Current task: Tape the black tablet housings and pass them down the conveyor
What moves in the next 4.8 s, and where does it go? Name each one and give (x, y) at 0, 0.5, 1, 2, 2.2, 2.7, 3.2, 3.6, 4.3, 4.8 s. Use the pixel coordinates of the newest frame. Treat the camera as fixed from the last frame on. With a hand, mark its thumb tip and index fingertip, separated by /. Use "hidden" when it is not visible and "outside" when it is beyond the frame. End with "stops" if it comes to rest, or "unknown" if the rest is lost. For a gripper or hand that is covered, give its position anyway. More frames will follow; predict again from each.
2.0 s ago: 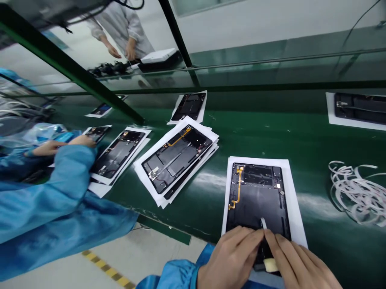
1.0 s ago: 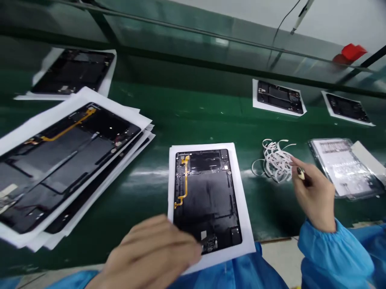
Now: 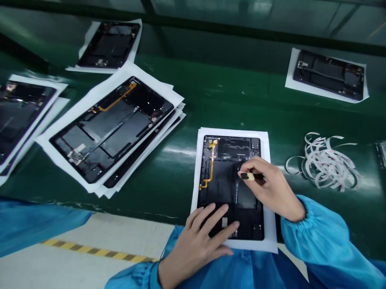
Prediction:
black tablet housing on white sheet: (229, 189) (229, 189) (229, 189) (229, 189) (229, 189) (229, 189) (229, 189) (229, 189) (229, 189) (206, 171)
black tweezers with tape-wrapped grip: (251, 177) (241, 169) (241, 170) (238, 170) (240, 170) (238, 170) (237, 170) (249, 164) (258, 164) (271, 163)
left hand: (235, 250)/(237, 225) (233, 240)/(238, 226) (234, 242)/(238, 224) (233, 240)/(239, 224) (234, 241)/(239, 224) (233, 242)/(239, 225) (234, 258)/(235, 213) (235, 200)/(240, 177) (195, 188)/(194, 192) (187, 145)/(168, 137)
right hand: (243, 174)/(241, 177) (244, 171)/(237, 170) (245, 171)/(238, 170) (245, 171)/(237, 169) (246, 172)/(238, 169) (246, 171)/(238, 169) (244, 171)/(236, 168) (249, 166)/(242, 158) (259, 166)/(254, 158) (268, 163)/(267, 150)

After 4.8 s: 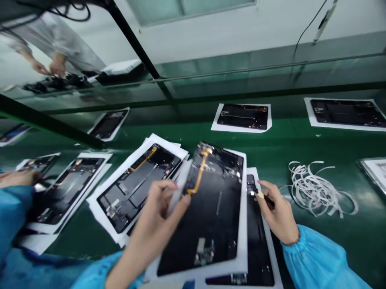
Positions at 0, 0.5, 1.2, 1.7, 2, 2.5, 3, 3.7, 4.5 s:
black tablet housing on white sheet: (205, 210) (174, 118) stops
black tablet housing on white sheet: (243, 116) (243, 116) (235, 111) (228, 207) (229, 224) stops
black tweezers with tape-wrapped grip: (261, 195) (258, 192) (259, 189) (280, 187) (265, 194) (277, 192) (278, 192) (275, 196) (266, 186)
left hand: (188, 193)/(176, 189) (176, 97)/(172, 94) (215, 110)/(214, 112) unknown
right hand: (258, 195)/(255, 183) (259, 194)/(252, 182) (258, 190)/(252, 185) (258, 183)/(258, 181) (253, 192)/(254, 184) (260, 192)/(258, 193) (259, 190)/(259, 191) (257, 193)/(256, 195) (258, 186)/(250, 184)

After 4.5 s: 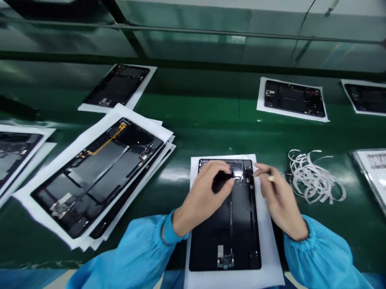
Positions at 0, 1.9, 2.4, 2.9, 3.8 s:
black tweezers with tape-wrapped grip: (270, 177) (273, 218) (338, 215) (251, 208) (236, 196)
white tape backing strip: hidden (250, 219) (315, 192) hidden hidden
right hand: (260, 177)/(250, 175) (274, 206)/(266, 204) (321, 211)/(313, 194) (236, 209)/(234, 211) (235, 194)/(229, 197)

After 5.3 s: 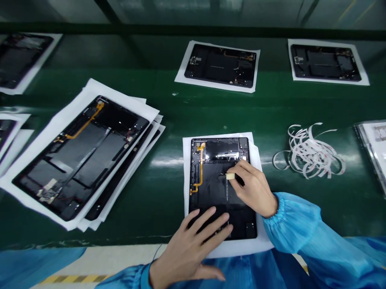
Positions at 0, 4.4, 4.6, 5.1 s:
pair of black tablet housings on white sheets: (221, 66) (365, 190) (243, 211) (220, 196)
black tweezers with tape-wrapped grip: (231, 176) hidden outside (307, 174)

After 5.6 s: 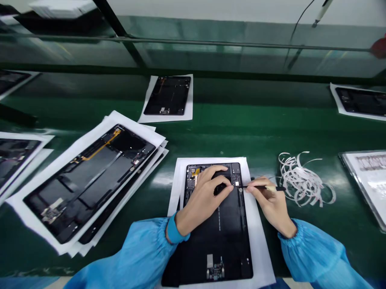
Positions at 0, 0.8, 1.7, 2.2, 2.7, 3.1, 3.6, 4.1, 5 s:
black tweezers with tape-wrapped grip: (269, 188) (263, 188) (277, 190) (229, 217) outside outside (252, 225) (342, 199) (239, 207)
white tape backing strip: hidden hidden hidden hidden (220, 263) (224, 253) (235, 233) (317, 186) hidden
left hand: (229, 187)/(230, 189) (227, 186)/(228, 188) (224, 184)/(226, 175) (207, 255)/(218, 248) (222, 273)/(226, 280) (223, 276)/(239, 276) unknown
right hand: (249, 186)/(248, 188) (243, 186)/(243, 187) (269, 184)/(251, 189) (225, 215)/(219, 218) outside/(221, 266) outside/(232, 259) (256, 213)/(249, 211) (327, 192)/(322, 185) (219, 210)/(222, 209)

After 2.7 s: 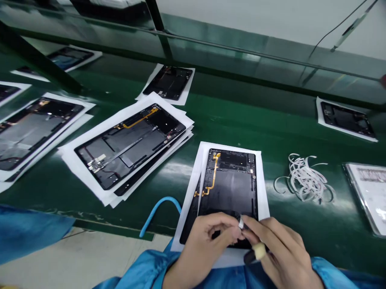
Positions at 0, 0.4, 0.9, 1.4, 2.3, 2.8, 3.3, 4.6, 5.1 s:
black tweezers with tape-wrapped grip: (258, 252) (262, 257) (263, 206) (343, 199) (256, 187) (249, 185) (240, 184) stops
white tape backing strip: (241, 222) (246, 215) (247, 211) (321, 187) hidden hidden hidden hidden hidden
left hand: (244, 227)/(245, 236) (244, 231)/(257, 232) unknown
right hand: (256, 241)/(243, 224) (271, 247)/(251, 221) (268, 196)/(261, 196) (330, 191)/(325, 186) (239, 187)/(239, 187) (239, 185)/(238, 188) (240, 183)/(235, 184) stops

